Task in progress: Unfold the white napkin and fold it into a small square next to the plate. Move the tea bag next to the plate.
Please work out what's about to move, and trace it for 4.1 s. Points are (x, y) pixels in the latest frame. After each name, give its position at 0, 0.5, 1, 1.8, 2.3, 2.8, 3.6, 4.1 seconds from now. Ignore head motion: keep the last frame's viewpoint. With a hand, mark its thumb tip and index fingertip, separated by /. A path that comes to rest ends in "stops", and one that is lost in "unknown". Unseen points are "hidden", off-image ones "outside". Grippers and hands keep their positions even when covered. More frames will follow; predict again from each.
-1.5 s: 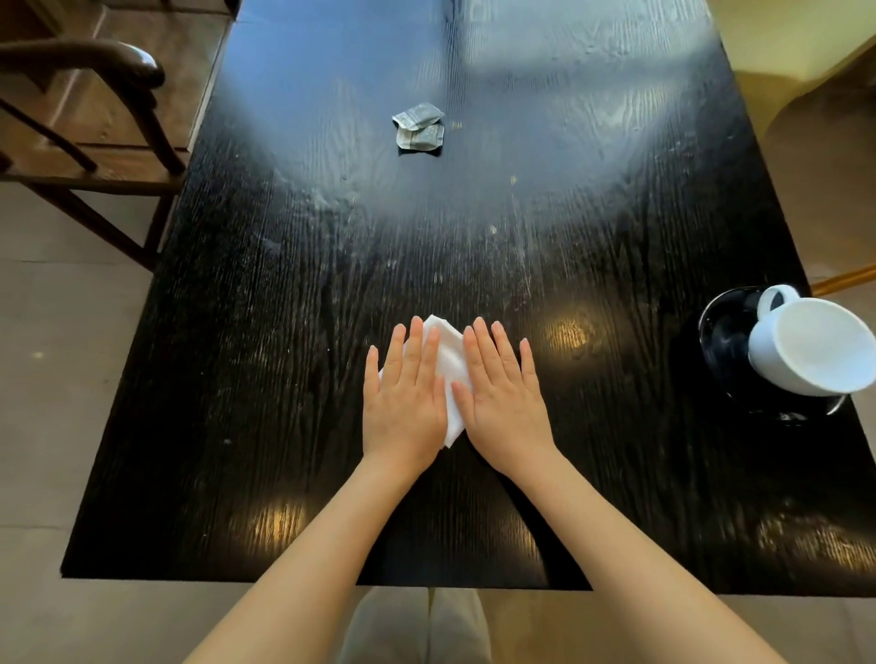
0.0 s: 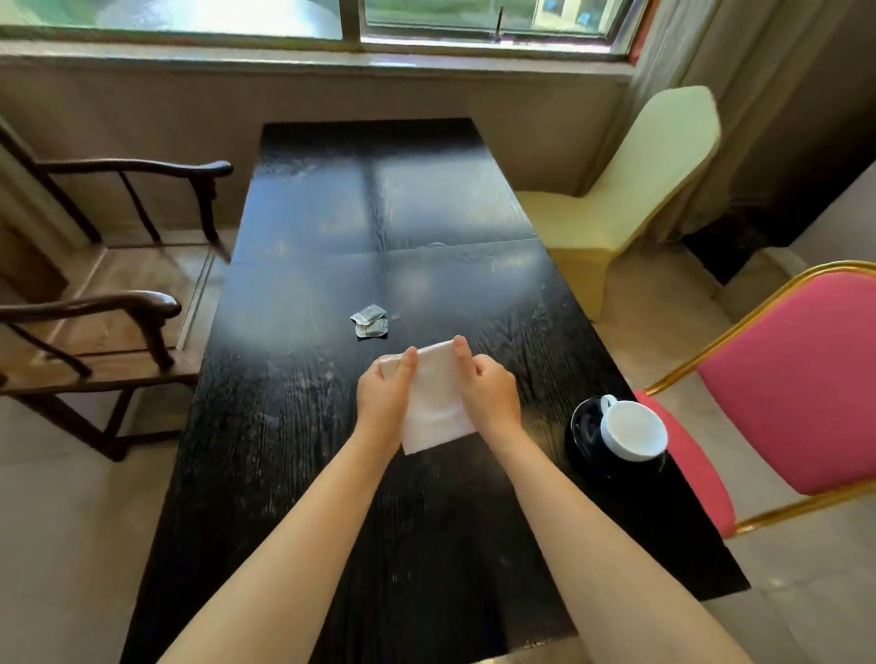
white napkin: (434, 397) (452, 416) (538, 353) (572, 364) (574, 361) (580, 355) stops
left hand: (416, 348)/(416, 358) (435, 367)/(441, 381) (523, 331)/(516, 343) (572, 366)/(559, 352) (521, 353)/(503, 338) (370, 351)/(350, 338) (349, 379)/(330, 368) (343, 365)/(328, 354)
right hand: (457, 338)/(460, 386) (474, 354)/(473, 389) (564, 323)/(559, 344) (600, 360)/(595, 352) (585, 342)/(583, 318) (433, 336)/(434, 325) (378, 316)/(380, 313) (389, 336)/(386, 333)

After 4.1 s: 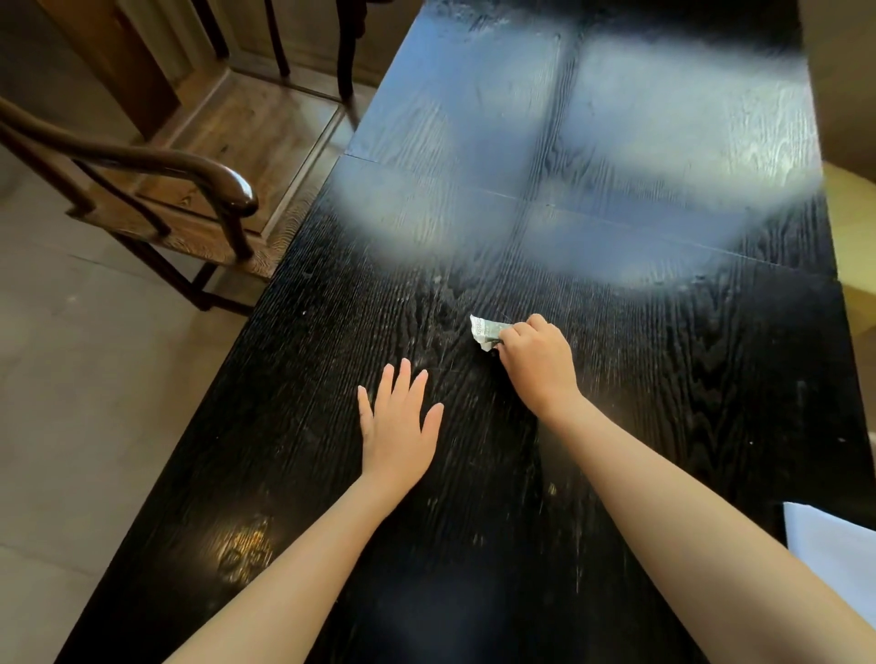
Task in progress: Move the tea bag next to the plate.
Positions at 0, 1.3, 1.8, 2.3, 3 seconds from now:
tea bag: (493, 333) (760, 576) outside outside outside
left hand: (434, 399)/(420, 364) (737, 544)/(713, 504) outside outside outside
right hand: (517, 366)/(517, 368) (795, 562)/(777, 544) outside outside outside

